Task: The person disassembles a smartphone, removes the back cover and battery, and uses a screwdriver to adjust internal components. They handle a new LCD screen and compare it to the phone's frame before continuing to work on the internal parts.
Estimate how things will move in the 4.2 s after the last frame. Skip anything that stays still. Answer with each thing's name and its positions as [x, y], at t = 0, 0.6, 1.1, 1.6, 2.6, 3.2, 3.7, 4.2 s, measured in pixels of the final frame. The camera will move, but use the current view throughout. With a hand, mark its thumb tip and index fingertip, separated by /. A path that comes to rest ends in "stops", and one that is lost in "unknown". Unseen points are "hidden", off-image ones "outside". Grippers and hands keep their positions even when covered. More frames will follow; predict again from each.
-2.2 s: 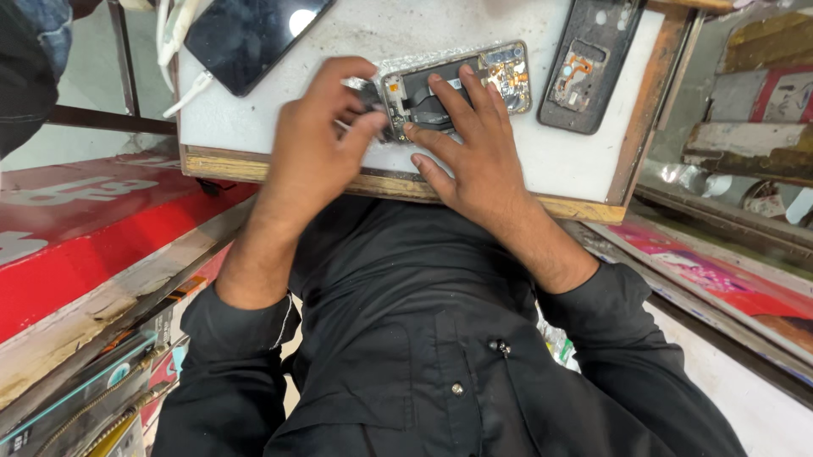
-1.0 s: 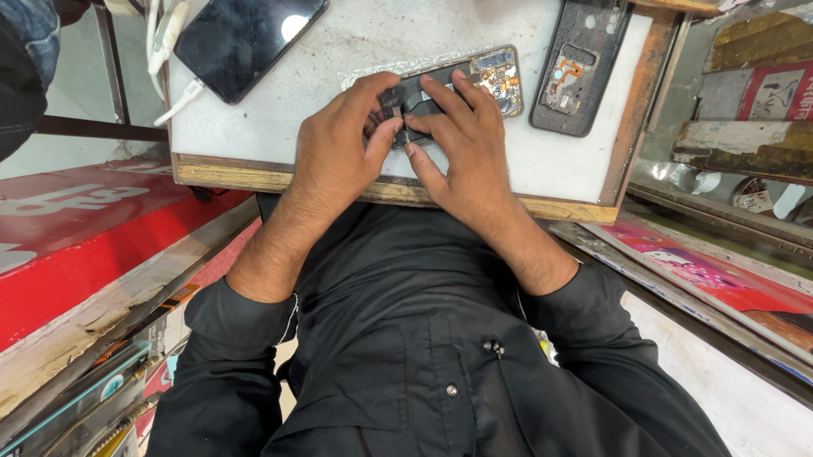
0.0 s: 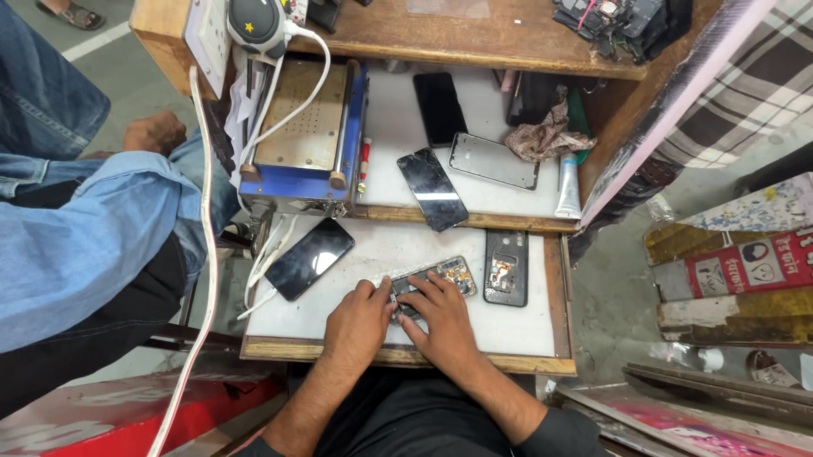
left hand: [393, 308]/[388, 280] [383, 318]/[387, 293] [374, 341]/[388, 312] [375, 351]/[391, 331] [362, 305]/[358, 285] [381, 237]/[375, 217] [381, 191]/[379, 191] [441, 193]/[431, 194]

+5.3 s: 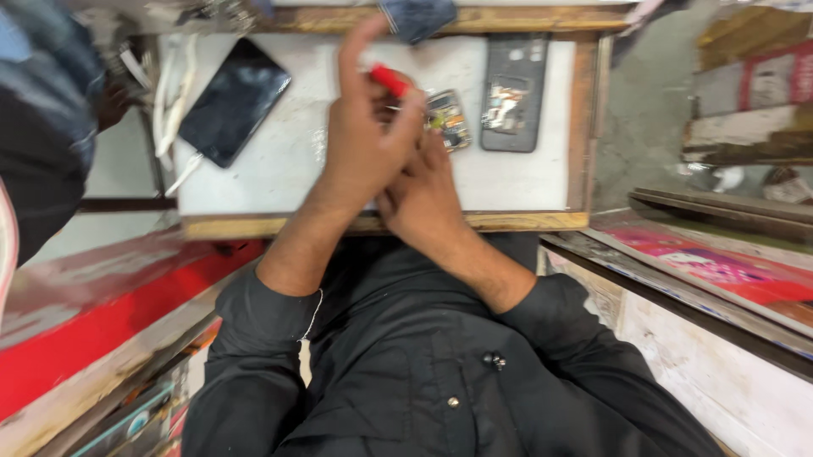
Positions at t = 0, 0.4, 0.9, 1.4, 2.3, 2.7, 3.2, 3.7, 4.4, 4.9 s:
red precision screwdriver: [403, 93] [299, 148] [306, 148] [328, 161] [337, 154] [326, 153] [326, 157] [325, 159] [328, 160] hidden
left hand: [410, 101]/[368, 35] [313, 141]/[254, 107] [321, 142]/[263, 109] [351, 158]/[314, 126] [354, 154]/[329, 114] [345, 152]/[308, 113] [345, 155]/[309, 120] [345, 157]/[307, 122] [349, 157]/[311, 124] [363, 169]/[374, 147]

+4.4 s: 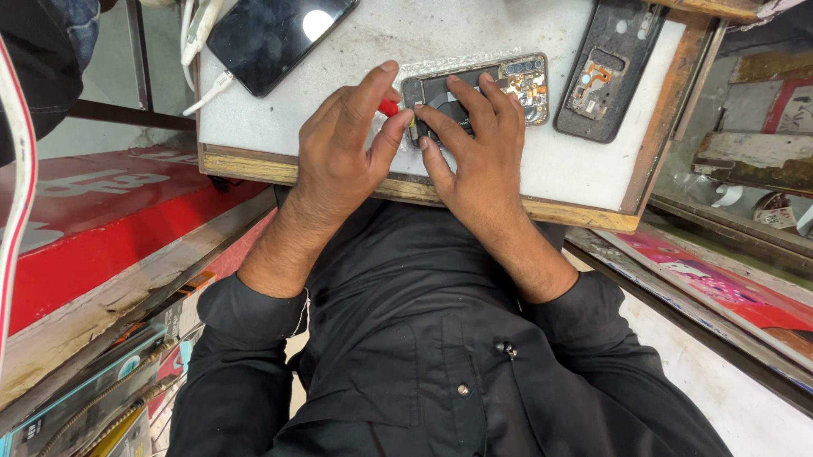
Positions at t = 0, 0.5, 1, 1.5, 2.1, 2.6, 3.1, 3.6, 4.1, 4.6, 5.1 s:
red precision screwdriver: [393, 112] hidden hidden hidden hidden hidden [402, 119] [406, 116] [574, 79] [496, 82] [294, 101]
motherboard cover plate with orange flex cable: [597, 85] [597, 85] [597, 85] [597, 85] [597, 85] [597, 85] [597, 85] [624, 57] [622, 43] stops
left hand: [411, 112]/[388, 65] [426, 129]/[457, 107] [424, 128]/[449, 97] [427, 121]/[452, 89] [429, 124]/[453, 87] [421, 134]/[447, 101] [409, 122]/[418, 88] [412, 119]/[408, 71] [574, 87]/[609, 23] [493, 92]/[487, 29] [306, 105]/[252, 56]
right hand: [426, 143]/[422, 111] [430, 148]/[431, 115] [429, 145]/[435, 120] [428, 143]/[432, 110] [428, 142]/[431, 111] [426, 149]/[430, 113] [583, 124]/[623, 38] [601, 97]/[640, 27] [651, 103]/[653, 90] [582, 134]/[590, 118] [378, 125]/[373, 98]

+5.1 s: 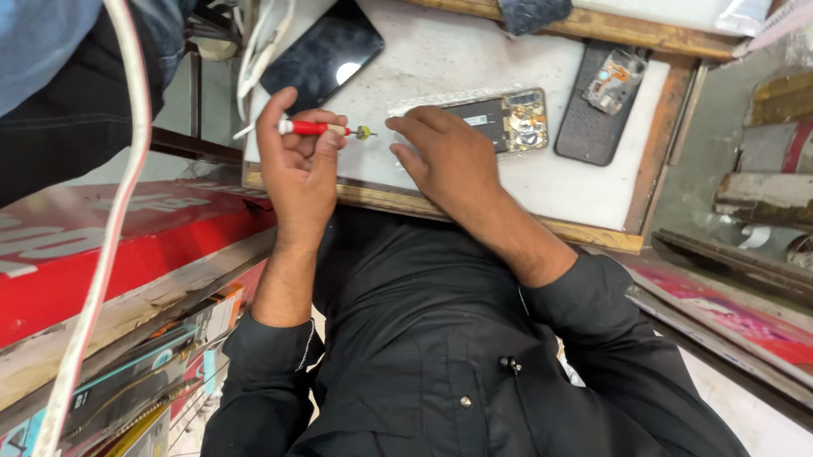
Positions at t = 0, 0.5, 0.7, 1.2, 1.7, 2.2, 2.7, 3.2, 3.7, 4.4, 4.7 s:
red precision screwdriver: [325, 128] [319, 134] [311, 131] [307, 133] [337, 144] [348, 148] [382, 105] [398, 106] [406, 97] [419, 85] hidden
left hand: [335, 131]/[294, 91] [327, 137]/[285, 98] [319, 134]/[275, 96] [316, 135]/[272, 102] [349, 146]/[306, 113] [366, 149]/[321, 114] [401, 106]/[362, 66] [420, 110]/[394, 69] [421, 112]/[431, 74] [424, 86]/[436, 37] [430, 103]/[457, 58]
right hand: [396, 149]/[393, 126] [375, 147]/[374, 135] [379, 144]/[377, 135] [378, 145]/[384, 136] [392, 150]/[400, 140] [398, 150]/[405, 140] [425, 164]/[434, 129] [423, 163]/[432, 130] [425, 163]/[433, 129] [439, 164]/[434, 137] [440, 168]/[435, 140]

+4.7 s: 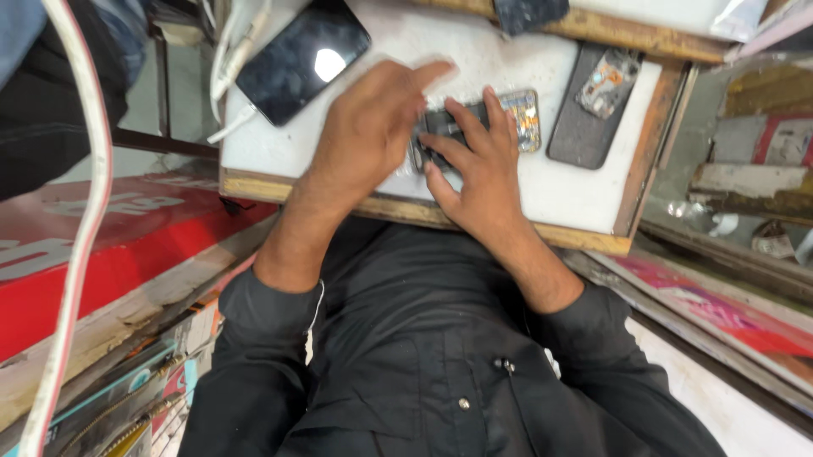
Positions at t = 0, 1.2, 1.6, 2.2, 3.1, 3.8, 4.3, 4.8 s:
red precision screwdriver: hidden hidden hidden [281, 146] [362, 145] [372, 140] hidden hidden
left hand: [423, 106]/[454, 61] [421, 108]/[442, 67] [426, 111]/[440, 64] [291, 142]/[232, 110] [381, 145]/[318, 100] [394, 140]/[331, 99] [426, 171]/[450, 152] [426, 168]/[456, 142]
right hand: [432, 170]/[426, 142] [430, 167]/[427, 138] [430, 165]/[428, 137] [435, 160]/[430, 138] [453, 176]/[431, 162] [437, 173]/[429, 158] [431, 174]/[431, 154] [435, 175]/[435, 156]

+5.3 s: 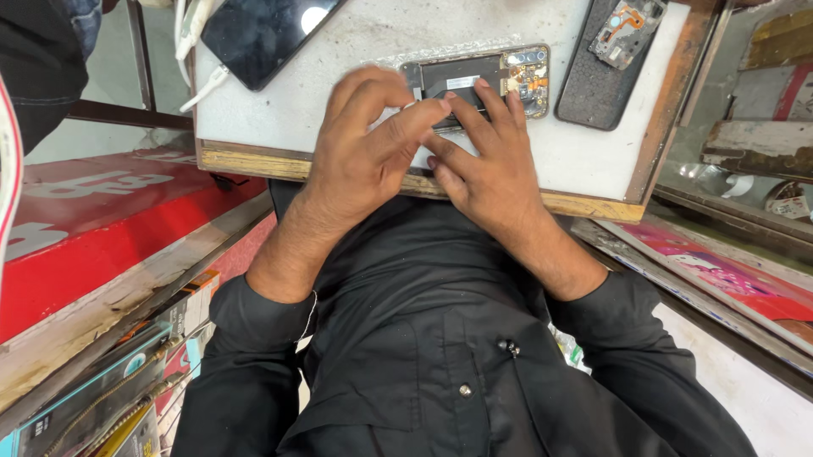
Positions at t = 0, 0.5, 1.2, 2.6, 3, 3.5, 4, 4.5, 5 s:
opened smartphone with exposed internals: [474, 90] [474, 89] [473, 88] [475, 90] [475, 90] [474, 86] [465, 98] [426, 80] [419, 83]
red precision screwdriver: hidden hidden [403, 110] [352, 107] [344, 102] [334, 96] stops
small black speaker cover: [414, 97] [414, 97] [414, 97] [414, 97] [414, 97] [416, 124] [418, 149] [472, 149] [469, 150]
left hand: [418, 134]/[449, 107] [422, 130]/[447, 94] [422, 117]/[417, 69] [371, 99]/[350, 45] [390, 101]/[383, 36] [454, 115]/[441, 57] [439, 123]/[431, 92] [456, 139]/[432, 86] [452, 139]/[428, 91]
right hand: [434, 166]/[428, 138] [436, 162]/[427, 137] [439, 161]/[424, 135] [439, 161]/[431, 137] [463, 164]/[453, 149] [446, 171]/[448, 140] [477, 158]/[476, 145] [501, 147]/[483, 112] [498, 142]/[478, 109]

